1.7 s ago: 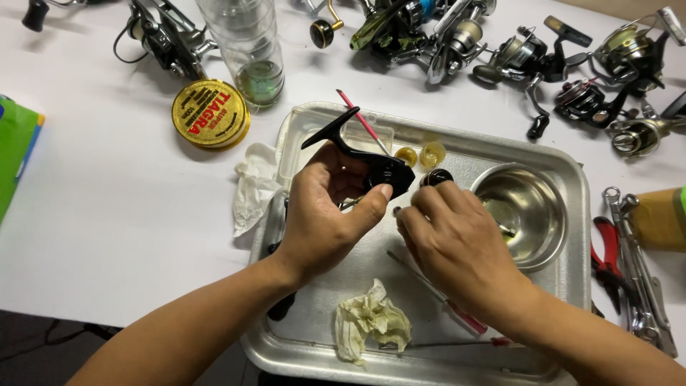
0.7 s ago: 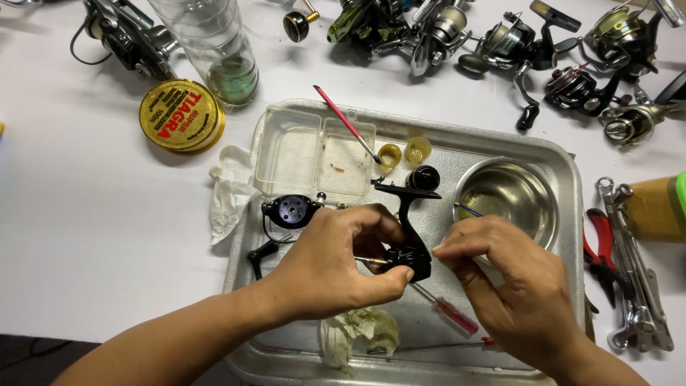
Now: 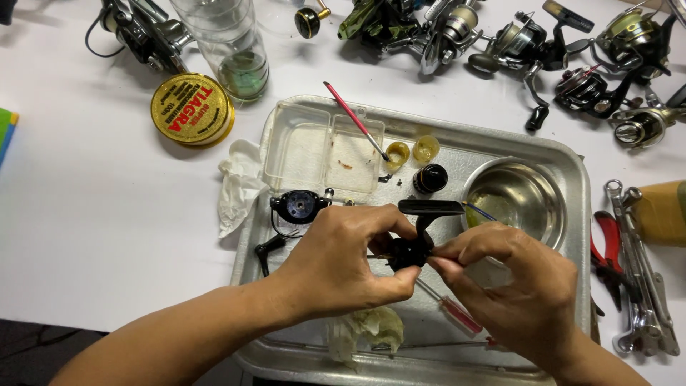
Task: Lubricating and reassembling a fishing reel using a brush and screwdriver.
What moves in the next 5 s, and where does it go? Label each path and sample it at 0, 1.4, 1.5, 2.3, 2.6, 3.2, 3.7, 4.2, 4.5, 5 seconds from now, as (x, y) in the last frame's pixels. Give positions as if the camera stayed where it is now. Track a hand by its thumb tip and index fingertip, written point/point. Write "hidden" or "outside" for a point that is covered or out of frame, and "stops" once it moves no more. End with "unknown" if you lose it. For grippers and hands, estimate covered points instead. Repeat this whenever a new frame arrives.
black fishing reel body: (413, 244) (418, 248) (418, 249) (420, 245) (420, 239) (410, 229) (413, 236) (417, 249) stops
red-handled screwdriver: (442, 301) (442, 301) (442, 301) (442, 301) (442, 301) (443, 303) (481, 312) (606, 295) (580, 284) (545, 285)
left hand: (414, 271)/(414, 244) (418, 275)/(415, 249) (418, 275)/(418, 249) (417, 276)/(417, 248) (419, 271)/(413, 244) (407, 251)/(400, 228) (409, 260)/(401, 234) (414, 268)/(412, 247) (413, 271)/(413, 252) (414, 270)/(410, 255)
right hand: (433, 263)/(464, 264) (434, 260)/(463, 263) (436, 260)/(464, 256) (432, 259)/(440, 253) (459, 247)/(452, 241) (457, 324)/(456, 313) (494, 327)/(502, 323) (664, 326)/(650, 295) (624, 309)/(614, 276) (573, 309)/(571, 269)

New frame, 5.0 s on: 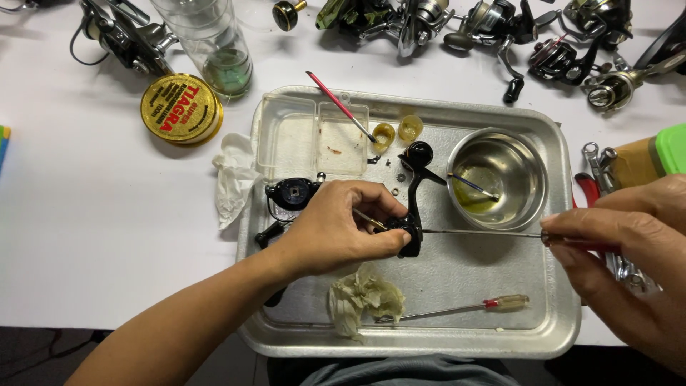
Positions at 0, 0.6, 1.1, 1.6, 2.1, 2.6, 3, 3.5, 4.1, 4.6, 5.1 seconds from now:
red-handled screwdriver: (531, 236) (526, 234) (520, 233) (517, 241) (515, 247) (519, 245) (522, 243) (527, 243) (517, 240) (491, 228) (469, 223)
right hand: (555, 250)/(550, 215) (547, 242)/(541, 214) (542, 242)/(536, 214) (549, 252)/(538, 226) (542, 256)/(533, 235) (549, 256)/(542, 232) (549, 256)/(547, 230) (557, 263)/(556, 228) (539, 248)/(534, 226) (503, 232)/(510, 210) (479, 217)/(514, 206)

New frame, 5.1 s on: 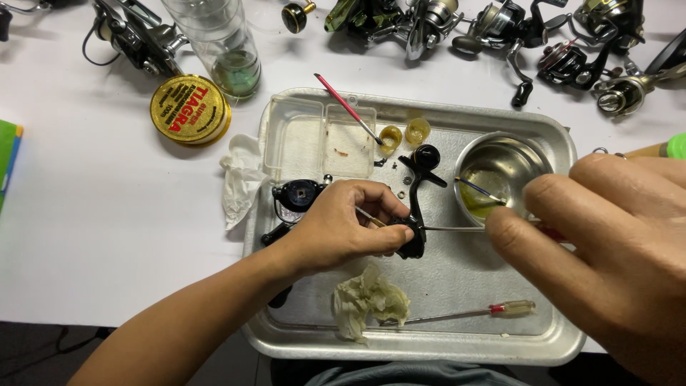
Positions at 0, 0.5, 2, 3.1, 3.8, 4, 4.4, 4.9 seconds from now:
black fishing reel body: (414, 220) (411, 217) (403, 205) (405, 205) (400, 199) stops
red-handled screwdriver: (480, 229) (478, 224) (483, 212) (471, 210) (462, 216) (469, 218) (463, 216) (464, 221)
left hand: (412, 234)/(407, 223) (411, 231)/(406, 220) (406, 220)/(395, 208) (405, 221)/(398, 208) (402, 220)/(393, 203) (403, 222)/(397, 204) (404, 220)/(395, 202) (404, 226)/(398, 202)
right hand: (489, 223)/(525, 213) (471, 211)/(552, 244) (481, 200)/(553, 228) (517, 181)/(512, 202) (519, 214)/(495, 215) (497, 209)/(495, 211) (520, 204)/(505, 222) (505, 222)/(491, 218)

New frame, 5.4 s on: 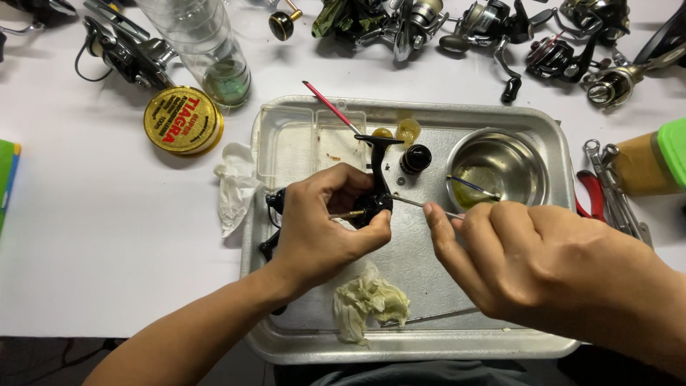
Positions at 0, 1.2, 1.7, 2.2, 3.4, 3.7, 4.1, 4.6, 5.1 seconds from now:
black fishing reel body: (378, 193) (379, 194) (380, 199) (383, 193) (387, 188) (388, 184) (359, 155) (333, 140) (295, 118)
red-handled screwdriver: (446, 213) (443, 212) (439, 213) (446, 206) (436, 256) (435, 265) (425, 268) (403, 266) (439, 271)
left hand: (385, 218)/(377, 195) (383, 216)/(380, 193) (387, 218)/(382, 196) (397, 211)/(385, 186) (381, 205)/(377, 181) (381, 200)/(376, 174) (355, 181)/(339, 144) (336, 159)/(315, 127) (301, 135)/(271, 112)
right hand: (467, 212)/(435, 201) (457, 211)/(419, 212) (452, 225)/(415, 210) (460, 213)/(419, 197) (469, 291)/(446, 257) (460, 295)/(440, 264) (446, 282)/(432, 268) (424, 276)/(416, 265) (364, 205)/(364, 203)

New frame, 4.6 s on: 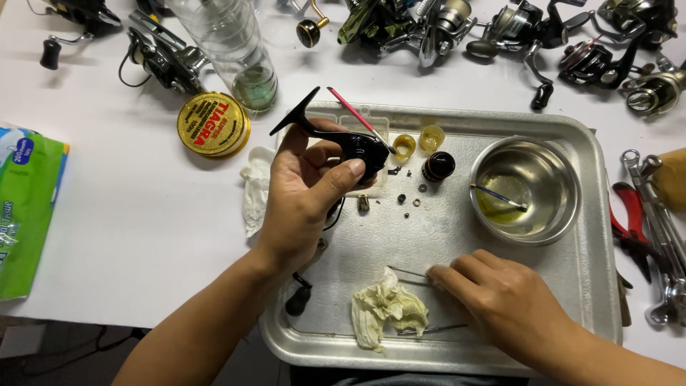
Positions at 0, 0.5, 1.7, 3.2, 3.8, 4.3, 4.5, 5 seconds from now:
black fishing reel body: (356, 148) (319, 126) (419, 209) (418, 210) (391, 198) (345, 164) stops
red-handled screwdriver: (422, 276) (457, 286) stops
small chrome reel end cap: (363, 204) (363, 204) (459, 214) (438, 226) (413, 216) (369, 176) (364, 177) (363, 172)
left hand: (358, 167)/(339, 135) (324, 142)/(297, 120) (423, 233)/(409, 202) (415, 228)/(429, 182) (424, 235)/(405, 149) (388, 190)/(335, 106) (383, 190)/(327, 106) (381, 186)/(325, 109)
right hand: (444, 286)/(435, 274) (384, 212)/(384, 211) (459, 232)/(458, 203) (428, 245)/(448, 212) (430, 233)/(441, 210) (382, 200)/(393, 195) (381, 189)/(398, 197) (406, 172)/(413, 167)

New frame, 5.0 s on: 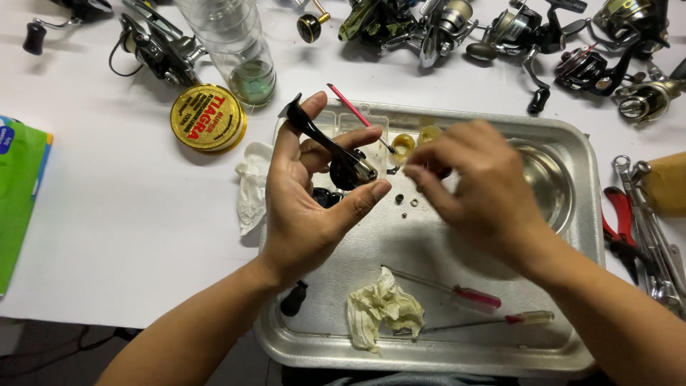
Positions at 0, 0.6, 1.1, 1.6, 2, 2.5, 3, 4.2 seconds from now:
black fishing reel body: (343, 163) (385, 193) (375, 182) (388, 194) (413, 221) stops
small chrome reel end cap: (366, 170) (401, 212) (387, 197) (401, 212) (430, 249) stops
left hand: (383, 185)/(328, 104) (418, 234)/(384, 136) (407, 219)/(375, 126) (417, 234)/(388, 138) (440, 274)/(422, 172) (441, 275)/(425, 178) stops
right hand: (405, 172)/(412, 166) (499, 229)/(497, 224) (502, 217)/(500, 213) (512, 215)/(511, 215) (475, 265)/(468, 267) (452, 257)/(445, 256) (448, 258)/(444, 255) (444, 259)/(443, 251)

